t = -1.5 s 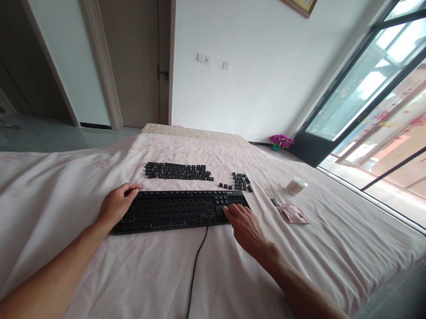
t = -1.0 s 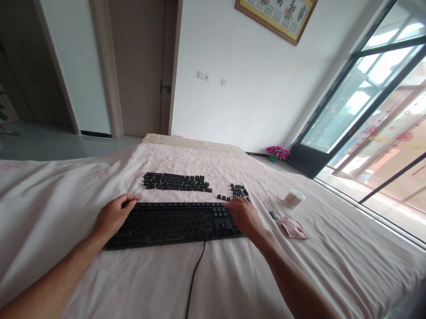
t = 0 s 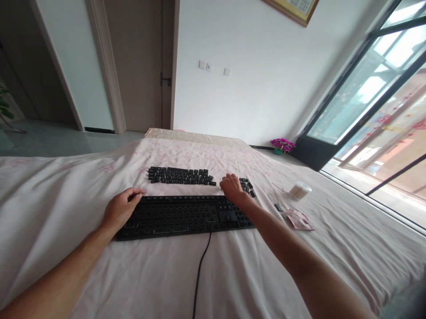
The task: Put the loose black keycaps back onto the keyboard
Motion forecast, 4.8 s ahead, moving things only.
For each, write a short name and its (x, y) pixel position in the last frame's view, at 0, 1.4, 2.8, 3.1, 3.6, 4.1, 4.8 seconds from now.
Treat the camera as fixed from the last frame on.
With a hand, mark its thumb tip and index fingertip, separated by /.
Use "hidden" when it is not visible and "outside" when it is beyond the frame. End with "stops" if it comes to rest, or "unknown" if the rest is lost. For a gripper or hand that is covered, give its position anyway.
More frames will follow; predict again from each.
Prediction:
black arrow keycap: (222, 187) (225, 222) stops
black arrow keycap: (228, 191) (228, 191) (228, 191) (227, 190) (230, 210) (230, 219) (230, 221)
right hand: (223, 187)/(222, 189) (226, 225)/(223, 225) (230, 189)/(230, 191) (228, 189)/(228, 190) (230, 210)/(228, 208) (232, 223)/(229, 223) (234, 223)/(230, 224)

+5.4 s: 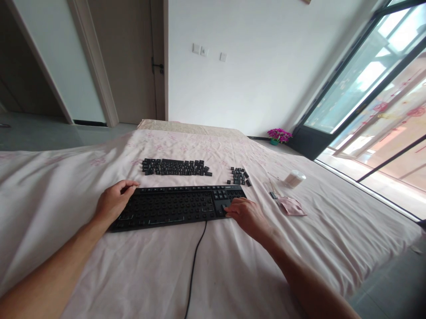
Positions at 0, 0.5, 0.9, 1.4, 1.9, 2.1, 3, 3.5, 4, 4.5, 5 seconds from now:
black arrow keycap: (228, 182) (228, 182) (228, 182) (228, 182) (228, 182) (228, 182) (229, 181) (226, 180) (224, 179) (232, 205) (230, 210)
right hand: (227, 211)/(227, 215) (227, 212)/(229, 218) (229, 212)/(226, 215) (228, 211)/(225, 213) (234, 217)/(225, 211) (236, 221)/(224, 213) (230, 180)/(229, 180) (229, 180)/(228, 182) (225, 179)/(224, 180) (232, 208)/(229, 207) (232, 212)/(228, 212)

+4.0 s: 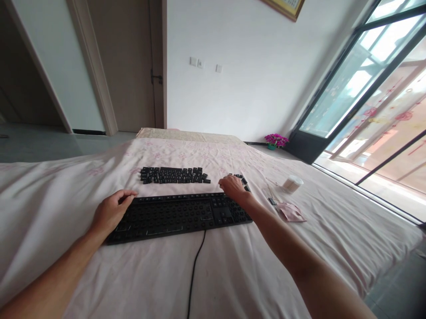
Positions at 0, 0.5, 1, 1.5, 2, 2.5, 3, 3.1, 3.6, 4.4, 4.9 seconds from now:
black arrow keycap: (222, 186) (230, 213) (228, 217) (230, 218) (230, 219) (230, 219) (237, 217) stops
left hand: (133, 196)/(135, 194) (133, 197)/(134, 195) (133, 196)/(135, 195) (133, 197)/(135, 195) (133, 196)/(135, 195) (133, 196)/(134, 195) (135, 195)/(135, 194) (135, 194)/(135, 194) (137, 195)/(136, 195) (143, 195)/(143, 195) (143, 195)/(142, 196)
right hand: (223, 186)/(222, 186) (231, 216)/(227, 214) (231, 220)/(227, 220) (230, 220)/(228, 218) (235, 221)/(229, 224) (239, 222)/(227, 223) (249, 208)/(243, 199) (248, 208)/(243, 200) (249, 209)/(243, 201) (246, 182)/(242, 181) (233, 174)/(232, 173)

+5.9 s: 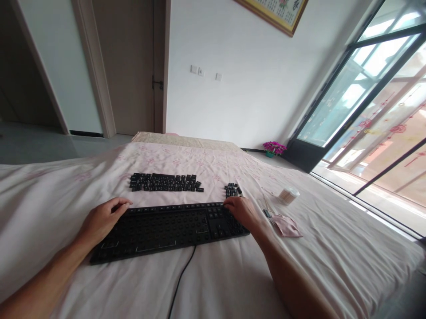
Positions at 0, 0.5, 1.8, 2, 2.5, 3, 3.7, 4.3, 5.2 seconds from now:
black keyboard: (170, 229) (170, 229) (170, 229) (170, 229) (170, 229) (170, 229) (170, 229) (170, 229) (154, 231)
black numpad keycap: (225, 205) (224, 206) (224, 208) (224, 208) (225, 209) (225, 209) (223, 207) (224, 208) (209, 211)
left hand: (129, 204)/(129, 205) (129, 204)/(129, 205) (128, 205)/(129, 204) (128, 205)/(129, 204) (128, 205)/(129, 204) (128, 205)/(129, 204) (128, 205)/(129, 205) (127, 204)/(129, 205) (100, 207)/(104, 206)
right hand: (227, 205)/(224, 205) (227, 206)/(223, 205) (225, 209)/(222, 212) (225, 209)/(223, 213) (226, 208)/(223, 207) (226, 209)/(223, 207) (229, 210)/(226, 216) (235, 220)/(221, 209) (227, 208)/(224, 200)

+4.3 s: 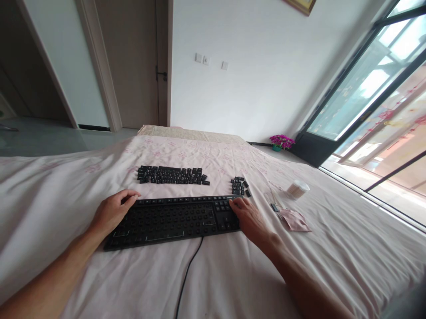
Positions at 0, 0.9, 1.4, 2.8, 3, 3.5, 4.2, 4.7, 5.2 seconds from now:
black keyboard: (178, 220) (163, 223) stops
black numpad keycap: (231, 202) (216, 205) stops
black numpad keycap: (236, 178) (236, 178) (236, 178) (235, 177) (235, 177) (224, 185) (221, 202) stops
left hand: (136, 197)/(138, 197) (110, 199)/(114, 198) stops
right hand: (242, 214)/(228, 203) (234, 202)/(230, 194) (236, 200)/(232, 197) (237, 177)/(236, 177) (236, 177)/(236, 178) (225, 184)/(223, 184) (221, 204)/(218, 202) (220, 205)/(217, 204) (221, 205)/(217, 206)

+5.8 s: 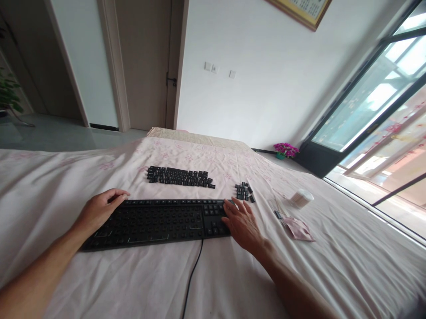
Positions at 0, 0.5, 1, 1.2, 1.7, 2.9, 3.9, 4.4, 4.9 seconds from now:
black numpad keycap: (244, 184) (244, 184) (244, 182) (244, 182) (242, 181) (230, 206) stops
right hand: (224, 217)/(220, 207) (252, 182)/(249, 181) (247, 183)/(244, 183) (246, 183)/(244, 183) (243, 182)/(243, 182) (231, 206)/(227, 204) (236, 211)/(226, 206) (243, 209)/(230, 200) (250, 183)/(248, 182)

